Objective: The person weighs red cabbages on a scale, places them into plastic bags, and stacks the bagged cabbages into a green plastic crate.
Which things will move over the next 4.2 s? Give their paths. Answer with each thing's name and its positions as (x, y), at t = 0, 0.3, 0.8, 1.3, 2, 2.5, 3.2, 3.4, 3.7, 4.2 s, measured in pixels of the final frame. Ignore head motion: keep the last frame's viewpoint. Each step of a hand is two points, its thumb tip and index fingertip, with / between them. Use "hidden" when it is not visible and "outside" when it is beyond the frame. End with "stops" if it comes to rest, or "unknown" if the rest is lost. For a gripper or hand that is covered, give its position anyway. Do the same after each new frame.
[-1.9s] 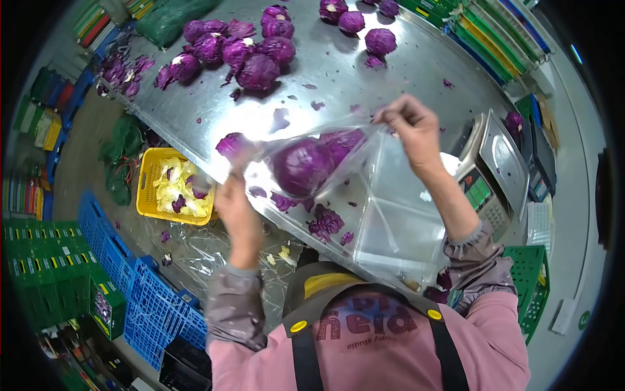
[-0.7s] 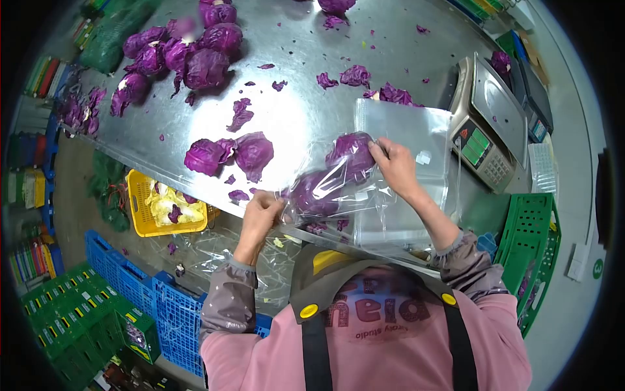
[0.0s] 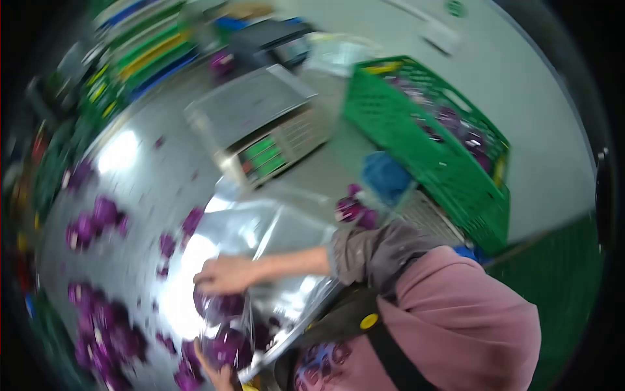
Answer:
clear bag of two red cabbages: (225, 323) (316, 257) (484, 126) (479, 154) hidden hidden hidden hidden hidden hidden
small red cabbage with white stem: (127, 342) (127, 342) (127, 342) (127, 342) (127, 342) (126, 347) (122, 338) (131, 341) (166, 313) (203, 163)
left hand: (229, 354)/(198, 328) (251, 246)/(247, 239) (467, 99)/(466, 111) (481, 144)/(475, 146) (401, 122)/(394, 114) (127, 328)/(108, 335) (125, 341)/(109, 348) (130, 342)/(121, 349) (154, 338)/(138, 314) (114, 340)/(96, 341)
right hand: (204, 288)/(203, 280) (334, 209)/(325, 203) (502, 136)/(492, 143) (489, 154)/(492, 161) (452, 130)/(450, 116) (321, 222)/(311, 205) (273, 261)/(266, 242) (253, 282)/(242, 261) (164, 337)/(148, 295) (193, 153)/(199, 144)

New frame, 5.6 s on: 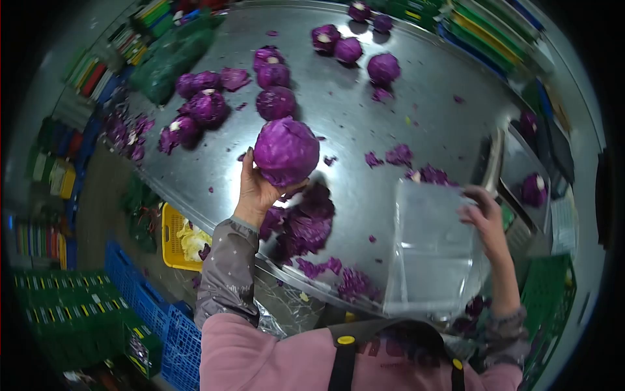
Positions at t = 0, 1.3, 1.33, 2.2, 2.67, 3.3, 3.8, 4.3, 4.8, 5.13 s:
small red cabbage with white stem: (533, 190) (533, 190) (533, 190) (533, 190) (533, 190) (533, 190) (533, 190) (533, 188) (485, 252) (438, 252)
round red cabbage: (286, 152) (483, 328) (483, 328) (473, 330) (452, 307) (483, 289) (497, 261) (449, 217) (417, 222) (410, 230)
clear plastic bag: (435, 249) (435, 249) (435, 249) (436, 256) (454, 261) (468, 280) (468, 257) (436, 240) (429, 244) (418, 242)
left hand: (248, 149)/(279, 143) (414, 298)/(425, 281) (412, 297)/(423, 280) (433, 275)/(438, 271) (450, 289)/(453, 279) (478, 269)/(480, 262) (449, 193)/(446, 193) (446, 188)/(449, 191) (451, 214)/(451, 207) (449, 230)/(452, 218)
right hand: (473, 208)/(469, 190) (500, 337)/(484, 317) (500, 337)/(484, 317) (493, 336)/(475, 316) (466, 306)/(460, 284) (463, 265)/(473, 252) (519, 240)/(511, 256) (527, 193)/(544, 177) (523, 264)/(492, 228) (431, 272)/(456, 238)

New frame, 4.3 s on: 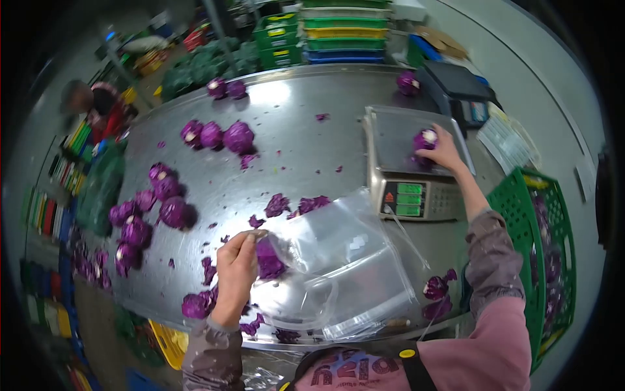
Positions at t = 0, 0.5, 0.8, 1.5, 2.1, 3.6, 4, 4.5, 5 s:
small red cabbage with white stem: (427, 145) (358, 255) (302, 278) (270, 289) (260, 292) (262, 320) (262, 333) (260, 333) (267, 314)
round red cabbage: (268, 257) (242, 271) (241, 279) (259, 278) (257, 281) (239, 303) (237, 322) (237, 323) (244, 291)
clear plastic bag: (298, 272) (294, 280) (282, 285) (277, 297) (273, 301) (261, 320) (262, 332) (254, 335) (266, 311)
left hand: (254, 237)/(266, 234) (270, 253)/(275, 245) (274, 267)/(275, 255) (280, 342)/(273, 344) (280, 344)/(286, 347) (273, 363)/(288, 355) (279, 366)/(292, 359) (278, 366)/(287, 365) (284, 370)/(275, 359)
right hand: (420, 156)/(432, 125) (392, 252)/(355, 230) (298, 301)/(299, 266) (266, 289)/(270, 275) (260, 286)/(261, 283) unknown

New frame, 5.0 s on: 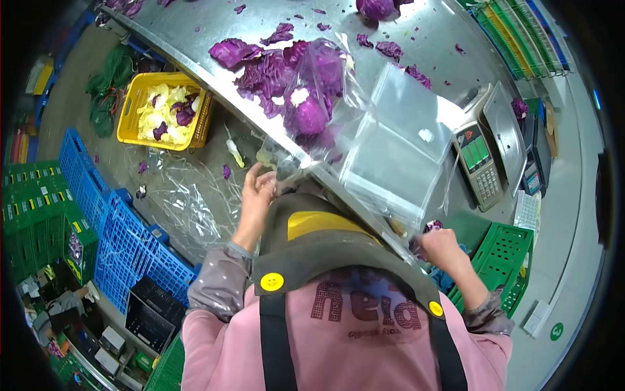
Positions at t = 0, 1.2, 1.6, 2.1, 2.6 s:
small red cabbage with white stem: (307, 111) (323, 50) (305, 50) (308, 74) (307, 102)
round red cabbage: (322, 66) (374, 66) (358, 67) (361, 79) (351, 94)
clear plastic bag: (314, 106) (357, 52) (329, 51) (330, 73) (322, 99)
left hand: (274, 181)/(267, 164) (281, 6)/(302, 28) (265, 19)/(281, 31) (271, 51)/(286, 67) (267, 101)/(278, 114)
right hand: (417, 246)/(416, 233) (429, 61)/(425, 70) (386, 41)/(381, 43) (400, 90)/(395, 97) (371, 81)/(385, 66)

